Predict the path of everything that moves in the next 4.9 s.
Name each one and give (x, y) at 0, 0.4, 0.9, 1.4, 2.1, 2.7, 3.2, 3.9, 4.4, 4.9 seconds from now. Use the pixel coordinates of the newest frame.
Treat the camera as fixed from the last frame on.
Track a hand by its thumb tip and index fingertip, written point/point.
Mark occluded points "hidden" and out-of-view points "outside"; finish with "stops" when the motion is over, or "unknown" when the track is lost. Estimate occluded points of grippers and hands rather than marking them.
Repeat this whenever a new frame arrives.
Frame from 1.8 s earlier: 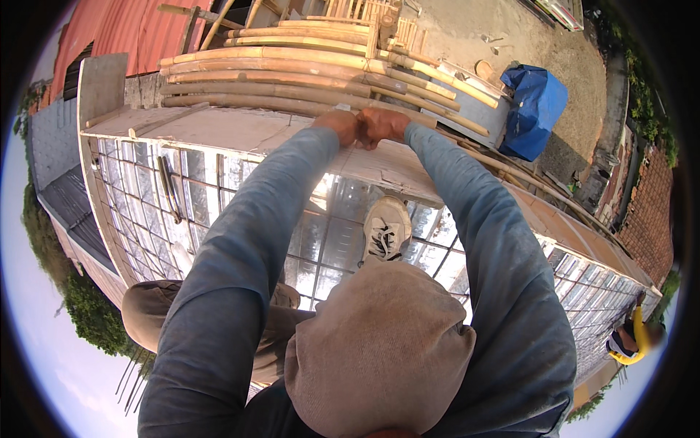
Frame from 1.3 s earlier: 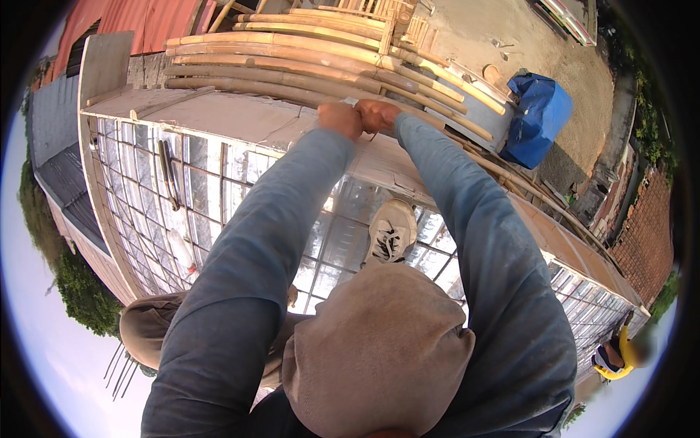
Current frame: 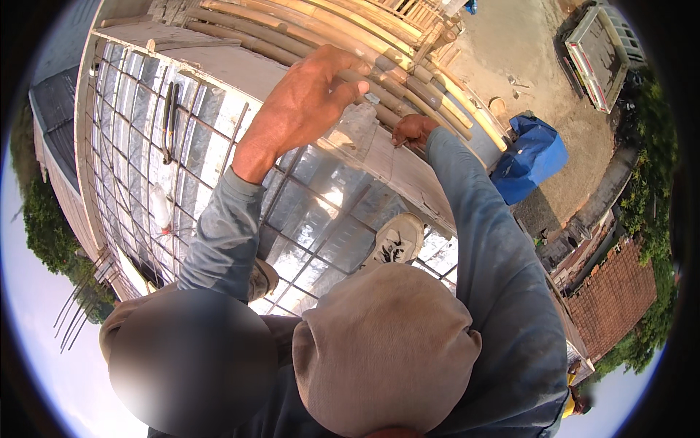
left hand: (370, 85)/(362, 69) (360, 89)/(356, 72) (349, 104)/(349, 88) (366, 102)/(364, 84) (356, 109)/(356, 91) (379, 111)/(380, 94) (353, 119)/(360, 100) (206, 166)/(214, 147) (163, 152)/(168, 132) (148, 242)/(152, 246)
right hand: (400, 143)/(400, 141) (406, 144)/(408, 141) (408, 147)/(405, 147) (398, 143)/(397, 141) (405, 149)/(407, 149) (397, 141)/(396, 139) (407, 148)/(406, 147) (407, 158)/(414, 154) (427, 189)/(429, 170) (404, 211)/(408, 206)

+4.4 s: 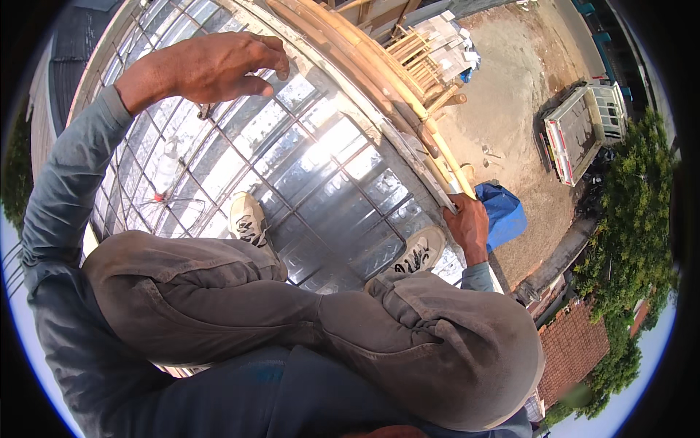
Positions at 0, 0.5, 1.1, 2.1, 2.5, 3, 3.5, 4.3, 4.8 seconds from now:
clear plastic bottle with red cap: (166, 173) (166, 173) (166, 173) (170, 190) (186, 210) (175, 277) (157, 357) (63, 329) outside
long-handled wire pincers: (203, 109) (203, 109) (203, 109) (203, 109) (212, 81) (173, 121) (497, 390) outside outside
bundle of tie wires: hidden (144, 202) (208, 194) (166, 205) (175, 221) (167, 283) hidden hidden hidden
left hand: (264, 84)/(275, 70) (132, 204)/(134, 211) (228, 187)/(208, 199) (164, 190)/(184, 185) (180, 210)/(189, 204) (180, 277)/(190, 277) (170, 365)/(178, 366) (60, 338)/(73, 337) outside
right hand: (446, 211)/(448, 196) (437, 221)/(437, 219) (258, 95)/(240, 89) (187, 207)/(186, 179) (231, 100)/(215, 84) (220, 131)/(207, 112) (491, 386)/(492, 384) outside outside

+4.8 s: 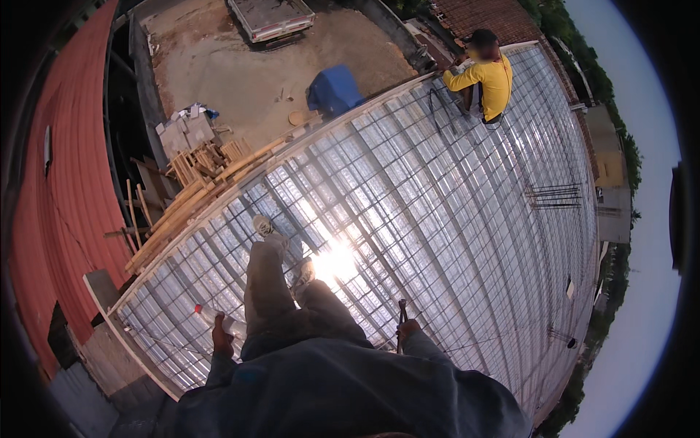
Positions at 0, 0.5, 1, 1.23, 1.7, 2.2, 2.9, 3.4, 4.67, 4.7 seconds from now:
clear plastic bottle with red cap: (223, 321) (226, 270) (234, 255) (256, 282) (293, 282) (272, 255) (275, 252) (261, 233) (285, 220) (285, 220)
long-handled wire pincers: (401, 324) (381, 242) (388, 205) (377, 172) (360, 132) (316, 143) (265, 202) stops
bundle of tie wires: hidden hidden hidden hidden hidden (266, 264) (265, 249) (264, 241) (273, 257) (272, 255)
left hand: (217, 313)/(224, 320) (228, 269)/(227, 276) (239, 251)/(244, 258) (255, 275)/(260, 287) (296, 273)/(305, 293) (275, 252)/(280, 259) (275, 250)/(280, 255) (259, 235)/(265, 235) (262, 262)/(268, 260) (261, 260)/(266, 257)
right hand: (392, 322)/(393, 325) (375, 250)/(375, 250) (387, 216)/(388, 217) (376, 184)/(378, 184) (362, 142)/(365, 143) (328, 148)/(327, 146) (273, 203)/(269, 202) (268, 217)/(260, 220) (285, 244)/(281, 250) (283, 242)/(278, 248)

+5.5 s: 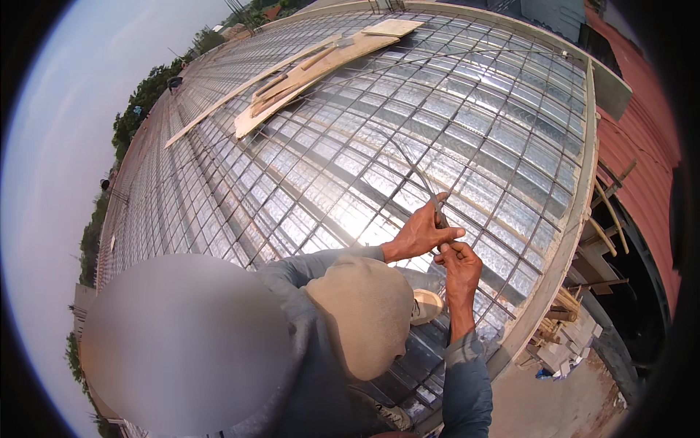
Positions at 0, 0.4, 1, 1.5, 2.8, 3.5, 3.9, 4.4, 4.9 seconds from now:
bundle of tie wires: (436, 208) (441, 204) (371, 153) (414, 209) hidden hidden hidden hidden hidden
long strand of tie wire: hidden (461, 254) (591, 344) outside (512, 370) (492, 357) (503, 369) (501, 375) (502, 377)
left hand: (462, 232)/(441, 198) (466, 245)/(449, 201) (387, 162)/(386, 159) (406, 206)/(401, 187) (478, 372)/(466, 367) (500, 359)/(495, 355) (491, 369)/(483, 371) (488, 359)/(476, 365) (481, 373)/(469, 376)
right hand: (443, 245)/(440, 247) (472, 248)/(472, 244) (642, 328)/(644, 318) outside (523, 385)/(525, 379) (492, 357)/(486, 362) (523, 383)/(525, 376) (523, 390)/(524, 390) (533, 392)/(534, 391)

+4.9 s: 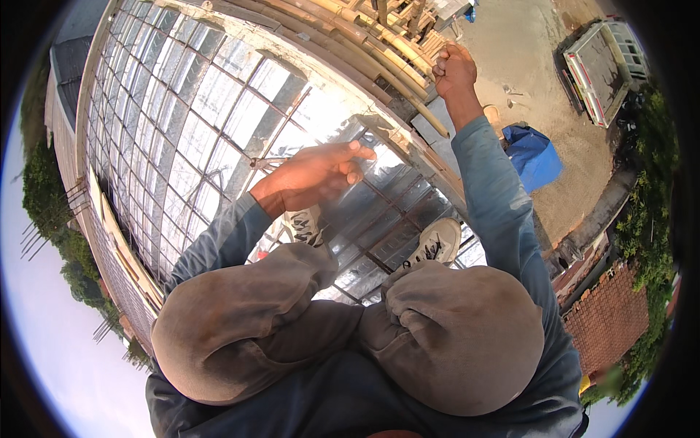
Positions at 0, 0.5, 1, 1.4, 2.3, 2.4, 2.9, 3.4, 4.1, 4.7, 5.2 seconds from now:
long strand of tie wire: (399, 99) (463, 73) (489, 100) (503, 90) (491, 103) (492, 103) (482, 103) (498, 97) (517, 93) (510, 95) (462, 95)
left hand: (362, 149)/(370, 161) (362, 112)/(350, 126) (407, 92)/(381, 96) (379, 83)/(372, 101) (395, 131)/(403, 140) (395, 133)/(401, 140) (389, 117)/(399, 128) (397, 97)/(400, 102) (401, 100)/(399, 109) (411, 122)/(406, 131) (377, 124)/(379, 136)
right hand: (446, 43)/(446, 42) (516, 67)/(512, 64) (542, 111)/(537, 104) (558, 102)/(550, 100) (560, 102)/(563, 93) (560, 102)/(563, 93) (537, 93)/(534, 96) (539, 105)/(538, 100) (588, 132)/(585, 104) (581, 106)/(573, 90) (516, 79)/(508, 76)

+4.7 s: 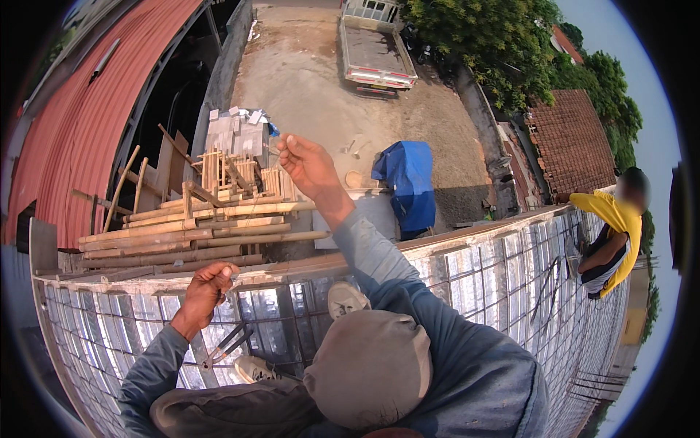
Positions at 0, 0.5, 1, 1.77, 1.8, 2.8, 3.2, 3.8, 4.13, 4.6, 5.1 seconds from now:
long strand of tie wire: (252, 197) (248, 222) (244, 271) (232, 229) (231, 229) (237, 256) (245, 259) (239, 261) (227, 259) (238, 271) (239, 261)
left hand: (229, 269)/(236, 275) (223, 287)/(233, 291) (231, 311)/(241, 312) (229, 249)/(239, 258) (230, 246)/(238, 255) (217, 266)/(218, 265) (226, 275)/(226, 273) (221, 272)/(219, 275) (214, 279)/(212, 277) (216, 292)/(211, 280) (213, 274)/(209, 277)
right hand: (291, 138)/(280, 139) (269, 172)/(267, 175) (246, 238)/(247, 239) (231, 206)/(230, 204) (230, 209)/(228, 206) (251, 255)/(247, 257) (257, 262)/(251, 265) (252, 265)/(254, 265) (244, 265)/(246, 261) (258, 269)/(260, 265) (261, 265)/(264, 260)

